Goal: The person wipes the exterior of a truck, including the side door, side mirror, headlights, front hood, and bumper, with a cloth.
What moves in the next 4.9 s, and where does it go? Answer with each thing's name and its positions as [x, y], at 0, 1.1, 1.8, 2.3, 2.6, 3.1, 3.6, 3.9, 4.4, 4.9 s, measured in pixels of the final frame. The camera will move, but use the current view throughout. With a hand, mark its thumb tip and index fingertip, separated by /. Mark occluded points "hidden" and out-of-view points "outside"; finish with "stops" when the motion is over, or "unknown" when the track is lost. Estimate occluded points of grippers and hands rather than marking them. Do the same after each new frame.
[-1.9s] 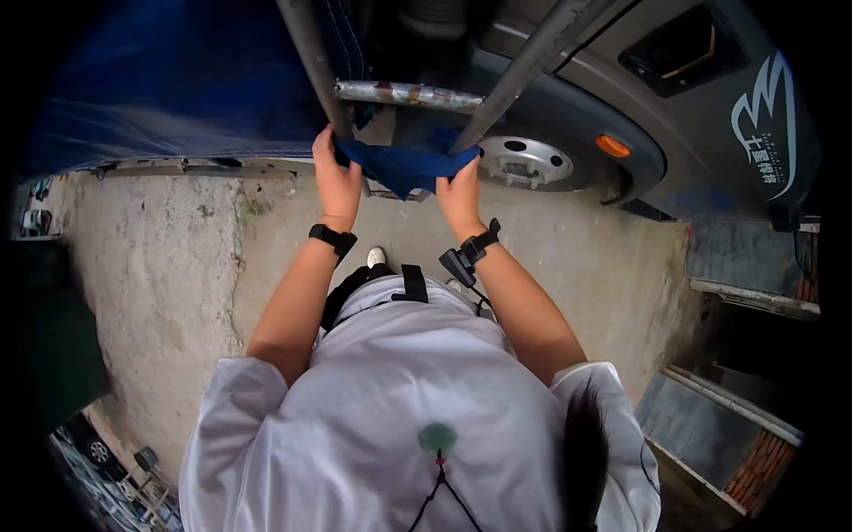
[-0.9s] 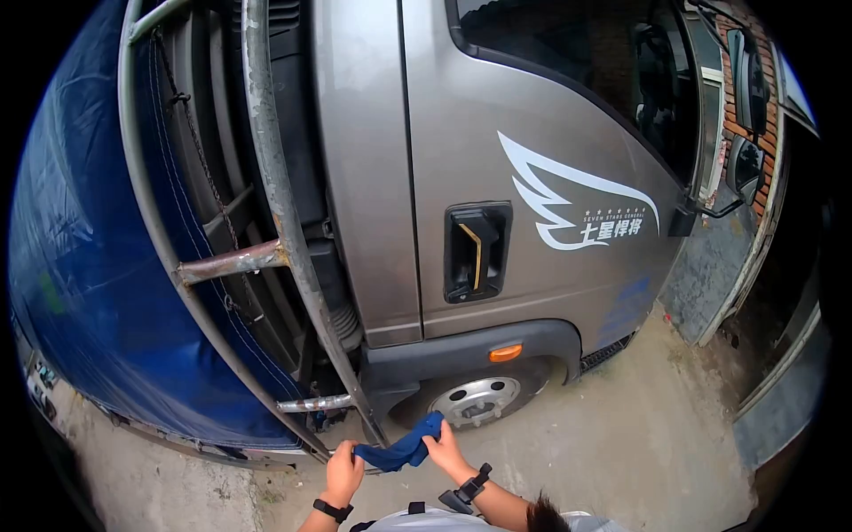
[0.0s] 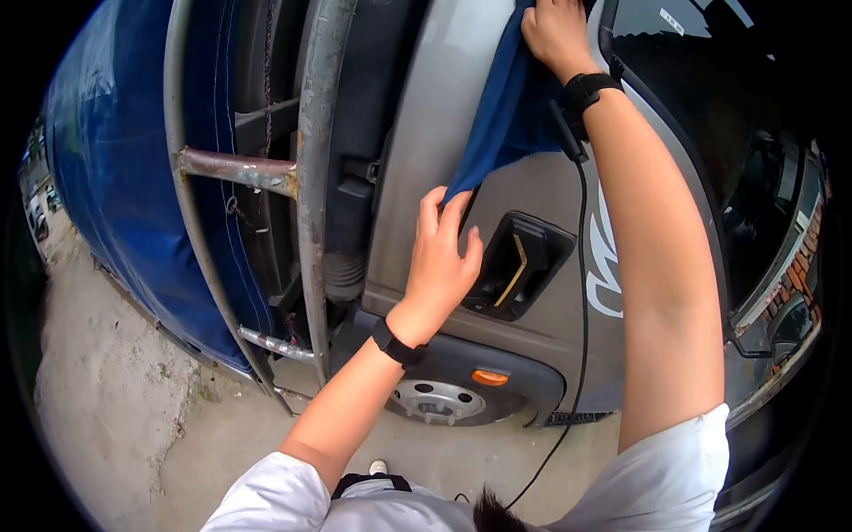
blue cloth: [509, 106] hidden [550, 122] [528, 189] [509, 152] [473, 146] [647, 217] [702, 275] [692, 293] [600, 143]

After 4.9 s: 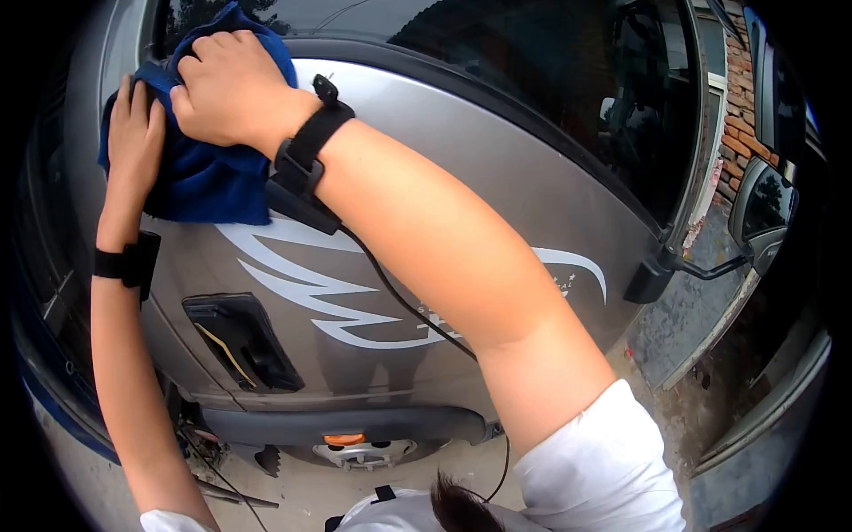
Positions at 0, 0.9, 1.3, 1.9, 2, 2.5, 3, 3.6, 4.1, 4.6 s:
blue cloth: [206, 166] [525, 225] [575, 286] [343, 329] [306, 335] [309, 384] [428, 319] [572, 346] [507, 366] [352, 403]
left hand: [152, 112]/[151, 91] [501, 178]/[491, 135] [551, 292]/[556, 264] [321, 323]/[287, 292] [307, 340]/[272, 308] [324, 408]/[303, 383] [411, 339]/[381, 318] [560, 363]/[563, 348] [475, 372]/[460, 359] [333, 409]/[320, 404]
right hand: [182, 92]/[195, 74] [566, 169]/[578, 144] [615, 258]/[623, 249] [360, 263]/[386, 227] [292, 272]/[303, 240] [305, 376]/[300, 363] [441, 290]/[443, 266] [590, 326]/[605, 309] [540, 334]/[550, 312] [367, 394]/[359, 382]

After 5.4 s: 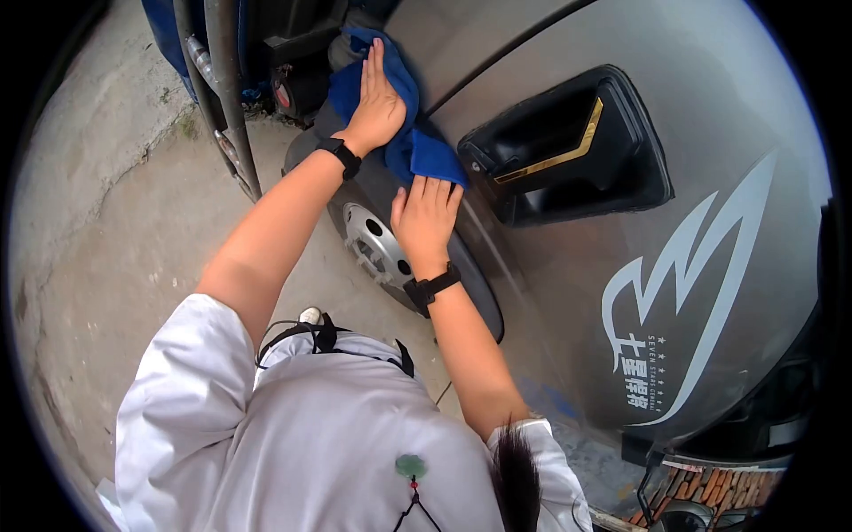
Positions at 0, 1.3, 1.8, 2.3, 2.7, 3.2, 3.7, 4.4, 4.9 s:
blue cloth: [407, 136] [480, 333] [478, 285] [444, 206] [486, 210] [662, 143] [744, 294] [659, 434] [639, 426]
left hand: [395, 97]/[385, 66] [487, 360]/[488, 343] [458, 233]/[438, 206] [448, 145]/[441, 104] [490, 189]/[504, 148] [660, 118]/[682, 68] [739, 260]/[766, 220] [646, 433]/[668, 428] [622, 423]/[647, 417]
right hand: [403, 189]/[425, 164] [484, 372]/[492, 355] [494, 304]/[508, 291] [456, 235]/[465, 210] [495, 237]/[518, 212] [645, 181]/[695, 159] [793, 299]/[817, 313] [673, 436]/[688, 443] [648, 432]/[663, 436]

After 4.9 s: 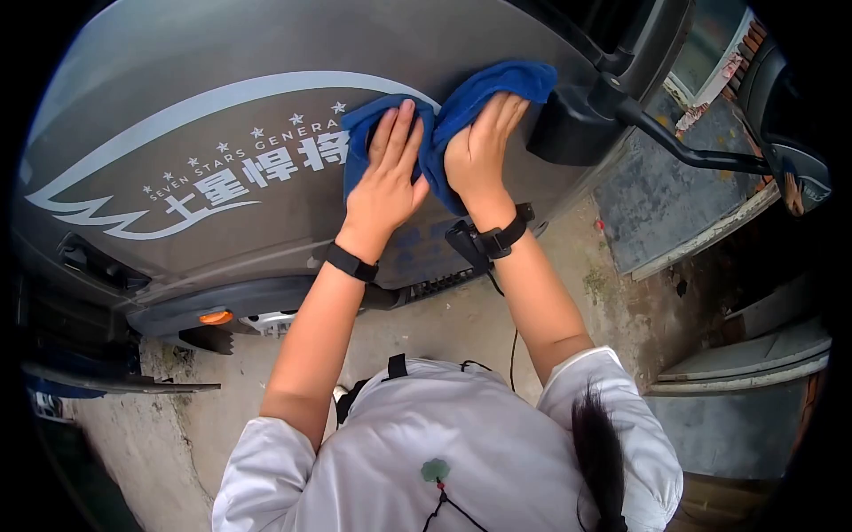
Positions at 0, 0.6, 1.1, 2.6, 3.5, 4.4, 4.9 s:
blue cloth: [437, 133] [435, 178] [566, 157] [577, 155] [743, 202] [731, 177] [725, 184]
left hand: [423, 167]/[419, 114] [415, 186]/[410, 144] [576, 128]/[585, 90] [571, 147]/[566, 121] [737, 173]/[740, 147] [727, 157]/[715, 140] [739, 174]/[724, 156]
right hand: [469, 111]/[504, 73] [456, 150]/[498, 123] [604, 115]/[614, 110] [610, 136]/[607, 113] [766, 182]/[753, 155] [764, 168]/[771, 146] [755, 156]/[756, 126]

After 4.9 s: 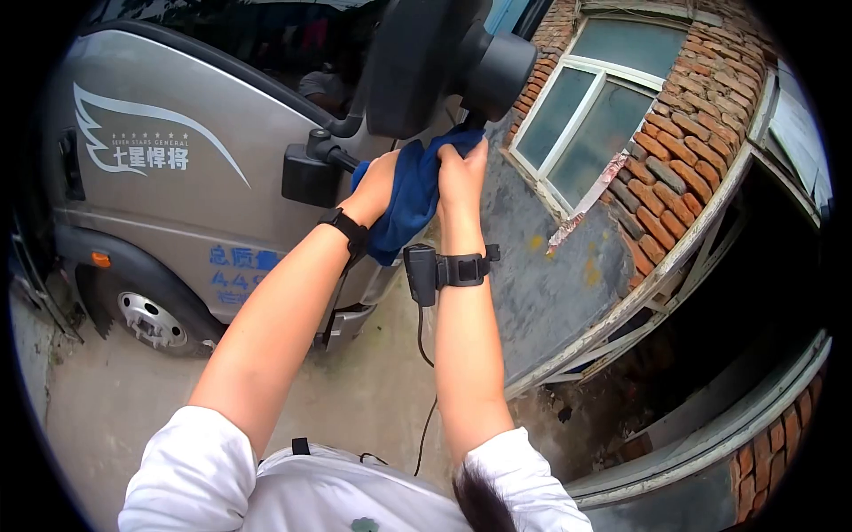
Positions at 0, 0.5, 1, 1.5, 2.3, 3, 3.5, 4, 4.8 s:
blue cloth: [413, 189] [425, 200] [497, 98] [508, 114] [448, 150] [463, 161] [458, 145] [474, 133] [542, 42]
left hand: [428, 174]/[417, 166] [399, 174]/[383, 154] [529, 44]/[537, 4] [528, 85]/[542, 30] [430, 99]/[467, 64] [422, 174]/[414, 171] [499, 37]/[505, 32] [500, 18]/[506, 12] [585, 19]/outside
right hand: [444, 148]/[461, 127] [514, 157]/[526, 144] [526, 66]/[533, 30] [508, 93]/[539, 60] [466, 56]/[487, 23] [482, 29]/outside [461, 106]/[467, 75] [504, 115]/[503, 102] outside

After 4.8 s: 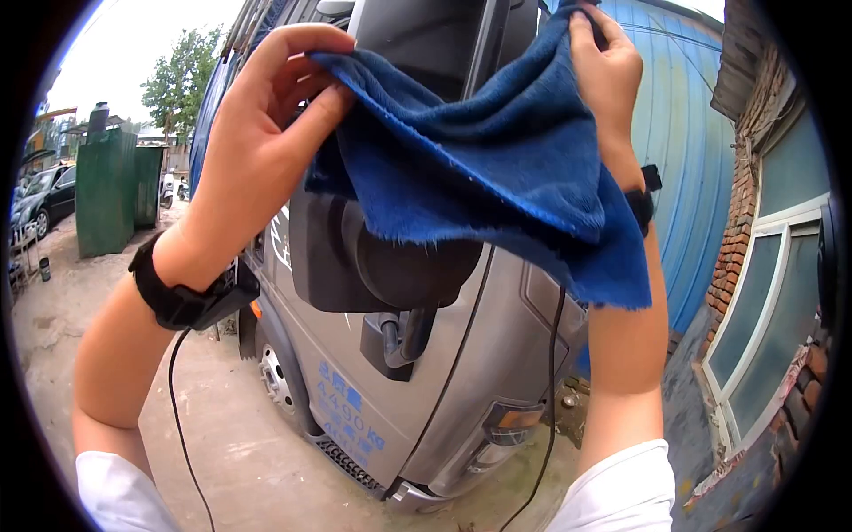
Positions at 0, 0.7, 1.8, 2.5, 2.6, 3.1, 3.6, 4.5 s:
blue cloth: [486, 160] hidden [461, 358] [484, 360] [512, 354] [539, 381] [561, 369] [532, 410]
left hand: [344, 91]/[353, 46] [388, 206]/[423, 149] [441, 374]/[427, 349] [476, 390]/[468, 358] [485, 382]/[475, 350] [507, 398]/[505, 371] [550, 375]/[557, 349] [509, 422]/[507, 396]
right hand: [563, 24]/[576, 15] [567, 96]/[565, 75] [465, 286]/[482, 256] [507, 327]/[535, 300] [544, 319]/[573, 297] [558, 358]/[577, 339] [584, 343]/[591, 332] [559, 378]/[566, 371]

